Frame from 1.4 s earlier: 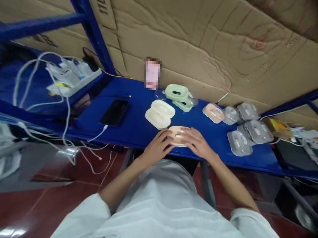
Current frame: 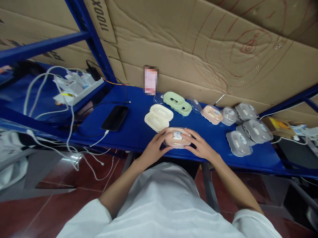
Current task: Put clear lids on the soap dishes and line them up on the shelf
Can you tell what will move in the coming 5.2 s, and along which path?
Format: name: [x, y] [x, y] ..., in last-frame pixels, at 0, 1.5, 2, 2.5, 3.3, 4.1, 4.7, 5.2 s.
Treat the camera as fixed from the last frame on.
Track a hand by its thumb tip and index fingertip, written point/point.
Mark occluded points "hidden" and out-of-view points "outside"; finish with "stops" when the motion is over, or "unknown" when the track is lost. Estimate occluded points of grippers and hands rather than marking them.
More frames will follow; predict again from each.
pink soap dish: [177, 139] [208, 122] [212, 118] stops
clear lid with sticker: [177, 136] [209, 120] [213, 117] stops
cream soap dish base: [156, 122] [156, 123] [171, 133] [170, 135] hidden hidden hidden hidden
green slotted soap dish tray: [183, 108] [183, 108] [183, 108] [186, 113] [172, 134] [172, 136] [178, 140] [177, 141]
clear lid with sticker: [196, 106] [196, 106] [196, 106] [196, 106] [196, 106] [194, 122] [180, 136] [178, 138]
left hand: [170, 147]/[171, 133] [167, 143]/[170, 134] [167, 147]/[178, 143] [167, 143]/[170, 141] [166, 144]/[169, 134] [164, 143]/[167, 137] [169, 148]/[174, 137] [169, 148]/[172, 142]
right hand: [185, 148]/[181, 135] [212, 129]/[215, 121] [186, 122]/[182, 114] [185, 121]/[185, 114] [183, 146]/[175, 140] [191, 129]/[194, 124] [188, 148]/[186, 139] [186, 153]/[184, 142]

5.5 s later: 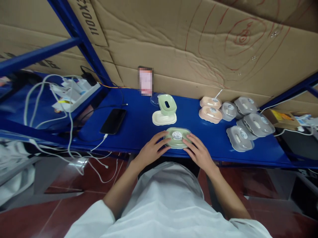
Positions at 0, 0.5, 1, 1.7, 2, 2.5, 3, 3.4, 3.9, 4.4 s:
cream soap dish base: [164, 118] [164, 118] [172, 136] hidden hidden hidden hidden hidden hidden hidden
green slotted soap dish tray: [177, 139] [206, 126] stops
green slotted soap dish tray: [167, 104] [167, 104] [176, 114] [173, 135] [172, 135] [172, 119] [173, 114] stops
clear lid with sticker: [177, 137] [206, 123] stops
clear lid with sticker: [155, 100] [155, 100] [155, 100] [155, 100] [155, 100] [162, 101] [162, 99] [167, 102] [175, 108] [173, 110]
left hand: [168, 148]/[172, 141] [163, 136]/[163, 125] [164, 141]/[164, 139] [165, 143]/[169, 140] [166, 119]/[169, 112] [160, 108]/[160, 103] [162, 107]/[163, 101] [161, 105]/[162, 101] [169, 117]/[170, 111] [169, 116]/[171, 109]
right hand: [186, 150]/[182, 139] [179, 125]/[175, 115] [182, 121]/[177, 119] [179, 147]/[176, 140] [180, 147]/[176, 140] [180, 128]/[176, 124] [175, 122]/[177, 118] [177, 121]/[177, 112] [176, 120]/[180, 107] [176, 119]/[180, 108]

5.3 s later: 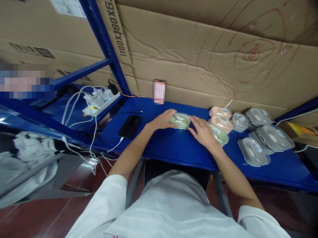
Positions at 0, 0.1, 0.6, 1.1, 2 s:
green slotted soap dish tray: [219, 136] [219, 136] [194, 125] [195, 120] [195, 118]
clear lid with sticker: [218, 133] [213, 131] [194, 123] [195, 118] [196, 116]
right hand: [190, 128]/[189, 116] [200, 128]/[201, 116] [195, 132]/[194, 121] [196, 125]/[195, 117] [197, 123]/[196, 115]

